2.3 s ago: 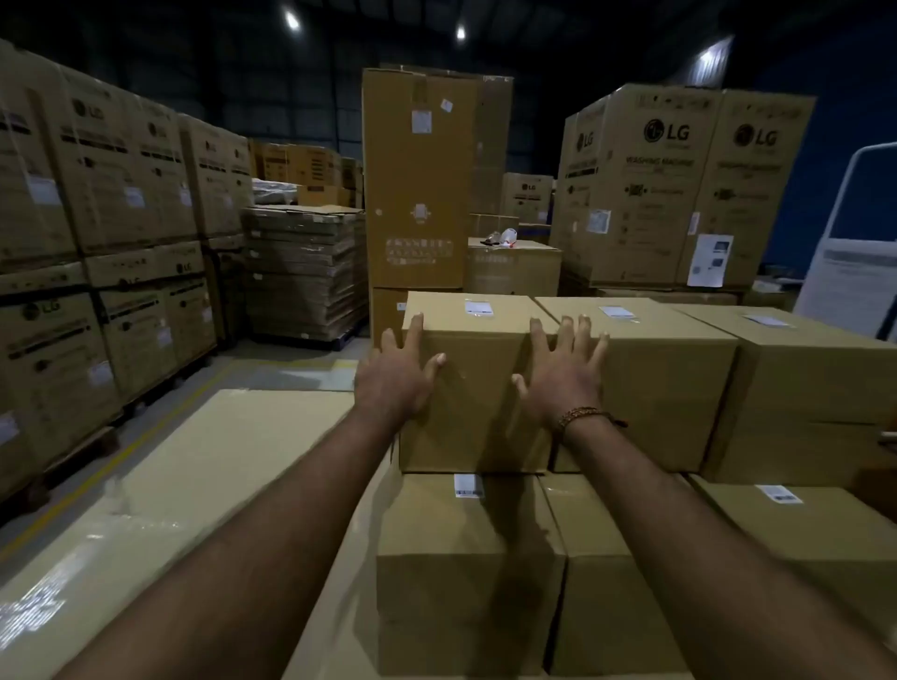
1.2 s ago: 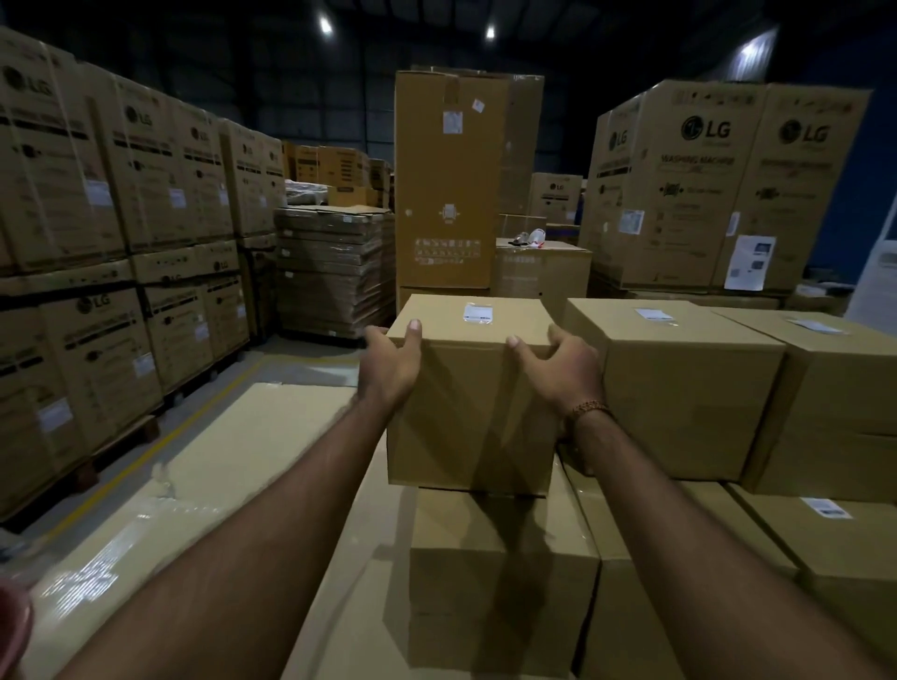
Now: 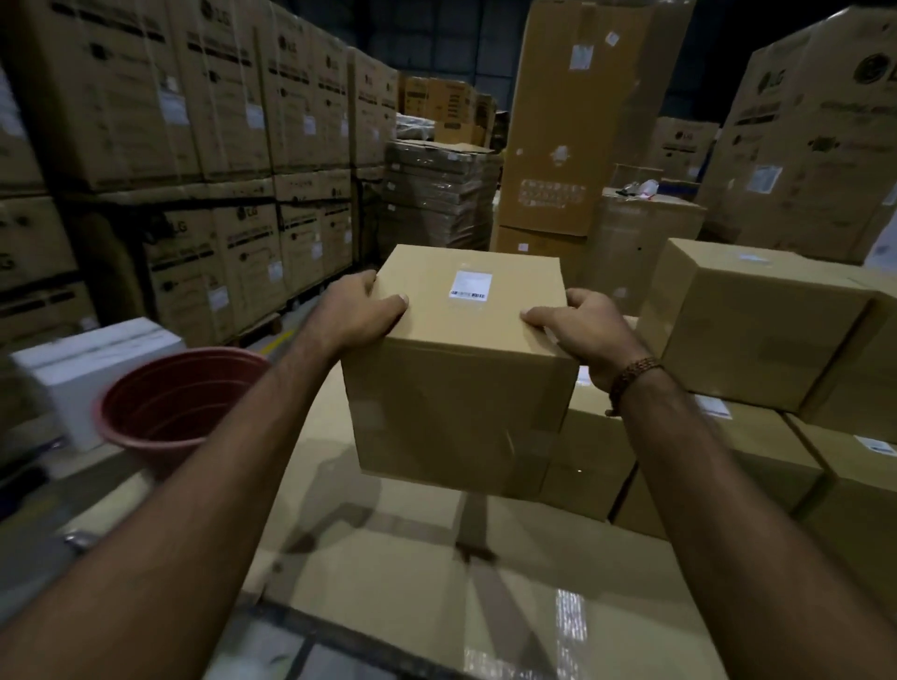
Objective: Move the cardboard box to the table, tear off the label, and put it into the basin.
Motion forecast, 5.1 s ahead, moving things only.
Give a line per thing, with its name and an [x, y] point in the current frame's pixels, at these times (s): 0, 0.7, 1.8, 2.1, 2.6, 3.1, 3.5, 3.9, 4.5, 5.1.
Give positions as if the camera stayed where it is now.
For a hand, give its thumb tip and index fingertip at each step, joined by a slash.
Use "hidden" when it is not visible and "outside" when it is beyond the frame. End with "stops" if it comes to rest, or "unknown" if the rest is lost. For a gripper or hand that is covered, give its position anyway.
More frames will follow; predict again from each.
brown cardboard box: [462, 367] [354, 402] [375, 459] [365, 453] stops
white barcode label: [471, 286] [376, 347] [395, 419] stops
left hand: [403, 293]/[375, 277] [309, 359]/[283, 333] [331, 416]/[332, 382] [353, 399]/[372, 375] [353, 399]/[374, 376] [338, 394]/[344, 373] stops
right hand: [525, 312]/[541, 299] [426, 356]/[460, 351] [440, 435]/[467, 428] [428, 413]/[435, 401] [421, 398]/[415, 398] [417, 395]/[415, 398] [419, 393]/[415, 399] [414, 395]/[415, 394] [414, 393]/[414, 401] [405, 395]/[408, 386]

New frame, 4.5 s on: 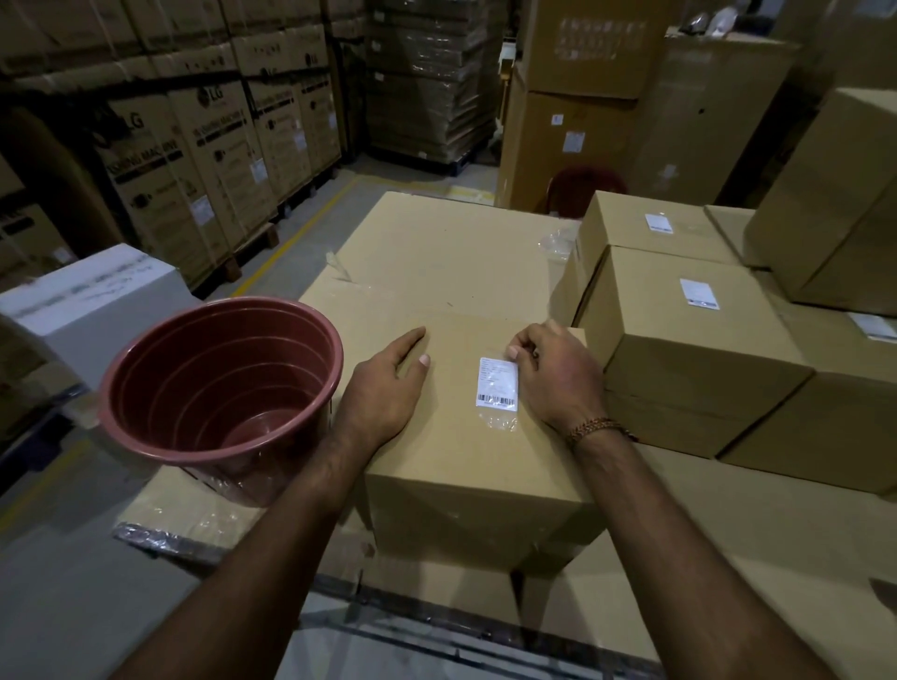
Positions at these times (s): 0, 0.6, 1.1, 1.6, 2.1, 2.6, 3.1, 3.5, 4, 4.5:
white barcode label: [498, 383] [497, 384] [497, 383] [500, 378] [496, 382] [497, 374] [504, 370] [511, 362] [485, 362] [315, 356]
left hand: [423, 354]/[420, 325] [423, 354]/[420, 324] [423, 354]/[420, 324] [423, 353]/[420, 323] [422, 355]/[420, 325] [423, 354]/[418, 324] [429, 357]/[417, 325] [428, 356]/[415, 327] [417, 391]/[401, 358] [173, 374]/[157, 331]
right hand: [519, 347]/[519, 357] [509, 351]/[509, 337] [503, 361]/[499, 348] [510, 356]/[513, 330] [501, 380]/[513, 336] [497, 392]/[517, 339] [504, 386]/[525, 340] [512, 378]/[532, 335] [488, 372]/[498, 345] [332, 349]/[335, 336]

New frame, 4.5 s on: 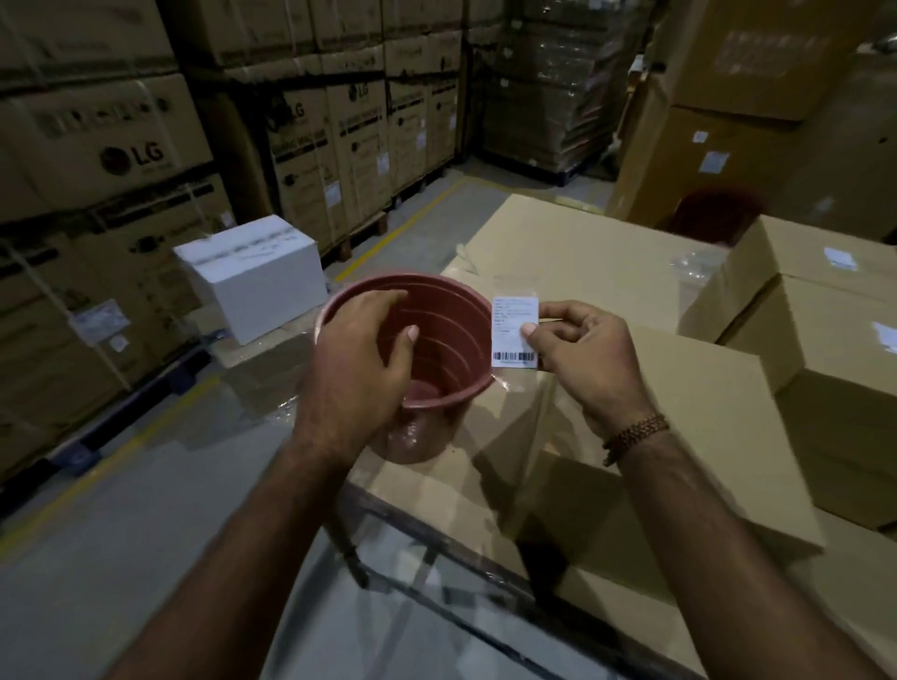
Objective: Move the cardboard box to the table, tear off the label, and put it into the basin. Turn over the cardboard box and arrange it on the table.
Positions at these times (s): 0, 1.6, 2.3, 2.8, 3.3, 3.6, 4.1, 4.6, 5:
brown cardboard box: [666, 456] [666, 456] [666, 456] [629, 438] [623, 399] [629, 384] [672, 354] [665, 346] [646, 316]
white barcode label: [514, 332] [390, 391] [401, 405] [401, 405] [401, 405] [401, 405] [401, 405] [401, 405] hidden
left hand: [410, 326]/[400, 288] [304, 275]/[305, 251] [456, 257]/[463, 222] [578, 483]/[609, 381] [574, 391]/[553, 337] [585, 351]/[567, 325] [654, 327]/[641, 271] [600, 343]/[590, 309] [603, 307]/[587, 300]
right hand: [528, 329]/[531, 318] [398, 379]/[410, 379] [530, 316]/[540, 310] [667, 509]/[708, 405] [621, 427]/[691, 363] [624, 404]/[676, 353] [628, 347]/[698, 270] [645, 338]/[666, 268] [648, 312]/[681, 249]

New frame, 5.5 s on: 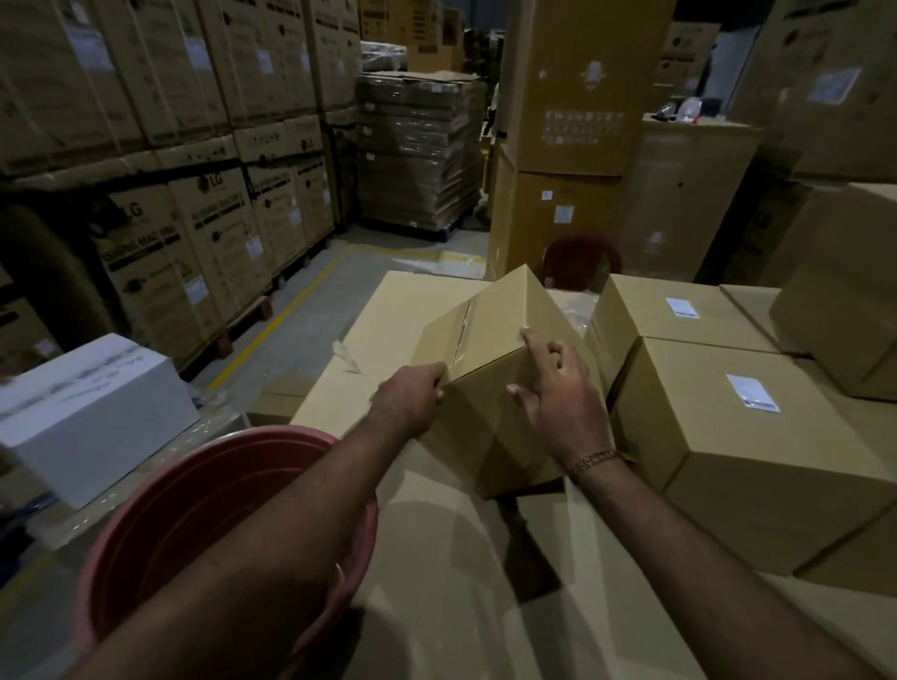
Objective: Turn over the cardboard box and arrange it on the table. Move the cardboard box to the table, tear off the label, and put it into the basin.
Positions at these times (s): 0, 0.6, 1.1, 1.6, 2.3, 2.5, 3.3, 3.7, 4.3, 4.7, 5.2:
brown cardboard box: [502, 379] [463, 348] [412, 336] [397, 326] [394, 323] [392, 321] [395, 321] [392, 318] [368, 314] stops
left hand: [439, 389]/[441, 390] [387, 346]/[411, 324] [313, 323]/[348, 290] [291, 317]/[328, 279] [286, 313]/[322, 274] [287, 313]/[322, 272] [291, 311]/[322, 271] [315, 292]/[316, 258] [477, 278]/[479, 244] [679, 373]/[672, 354] [813, 405]/[801, 375]
right hand: [513, 386]/[530, 326] [494, 343]/[510, 298] [441, 340]/[455, 313] [420, 324]/[433, 303] [412, 319]/[424, 300] [411, 319]/[423, 300] [407, 319]/[421, 301] [405, 311]/[432, 283] [502, 313]/[521, 307] [726, 417]/[727, 404] outside

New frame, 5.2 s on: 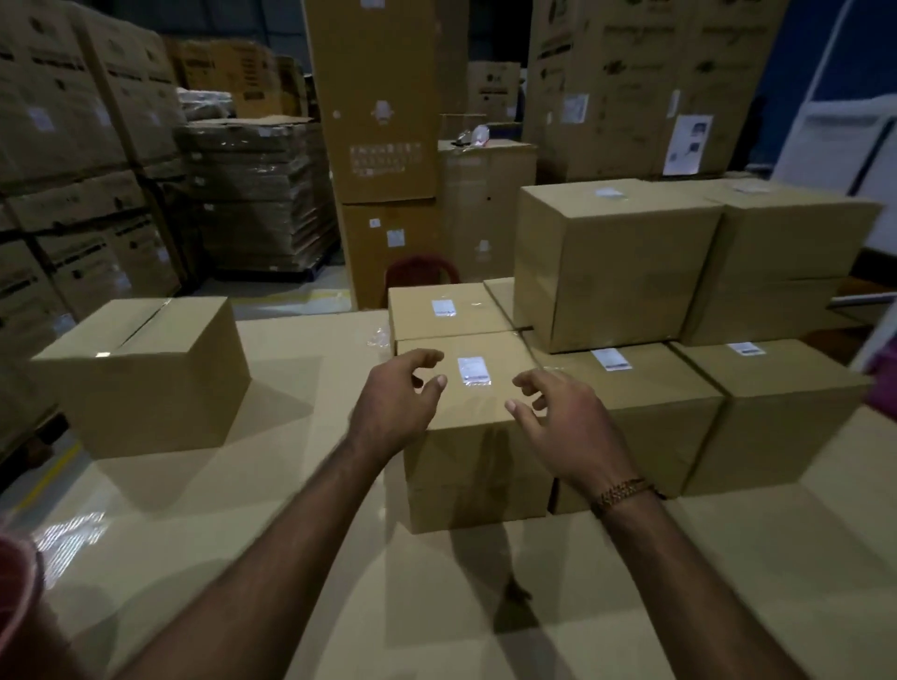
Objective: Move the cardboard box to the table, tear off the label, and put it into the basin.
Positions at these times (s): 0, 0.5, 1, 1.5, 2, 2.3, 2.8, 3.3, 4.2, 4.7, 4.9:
brown cardboard box: [614, 264] [614, 264] [587, 275] [574, 282] [556, 243] [464, 283] [261, 384] [273, 504] [267, 600] [254, 614] [254, 614]
white barcode label: [607, 192] [607, 192] [618, 189] [606, 193] [584, 136] [464, 168] [176, 289] [186, 452] [213, 552] [240, 537] [240, 537]
left hand: [443, 373]/[439, 350] [568, 300]/[555, 266] [604, 198]/[554, 200] [581, 201]/[540, 216] [527, 163]/[490, 170] [362, 202]/[338, 201] outside [15, 557]/[35, 524] outside/[22, 626] [173, 539]/[206, 481] [164, 548]/[205, 490]
right hand: [510, 399]/[514, 380] [626, 315]/[640, 283] [664, 243]/[693, 190] [661, 253]/[675, 201] [643, 226]/[670, 158] [529, 274]/[558, 194] [280, 425]/[307, 325] [253, 597]/[278, 508] outside/[321, 634] [292, 506]/[276, 483] [292, 486]/[287, 483]

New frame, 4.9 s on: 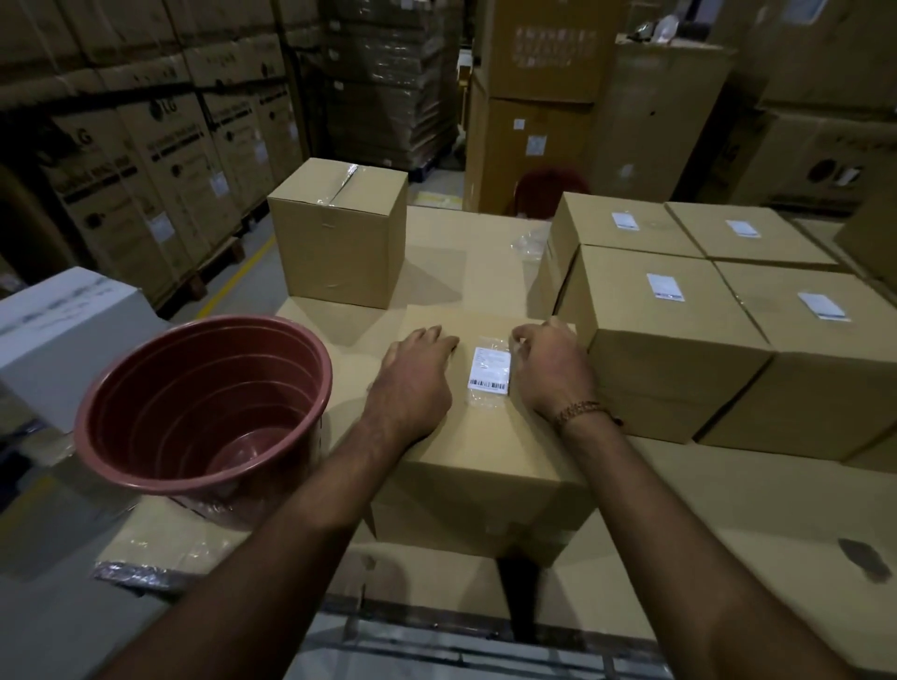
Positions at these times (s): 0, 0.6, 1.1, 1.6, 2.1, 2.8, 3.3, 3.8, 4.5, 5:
right hand: [526, 343]/[513, 341] [524, 347]/[508, 346] [522, 348]/[508, 341] [513, 346]/[505, 345] [503, 343]/[495, 340] [508, 342]/[495, 341] [514, 340]/[509, 348] [519, 341]/[514, 347] [511, 338]/[513, 342] [495, 365]/[522, 306]

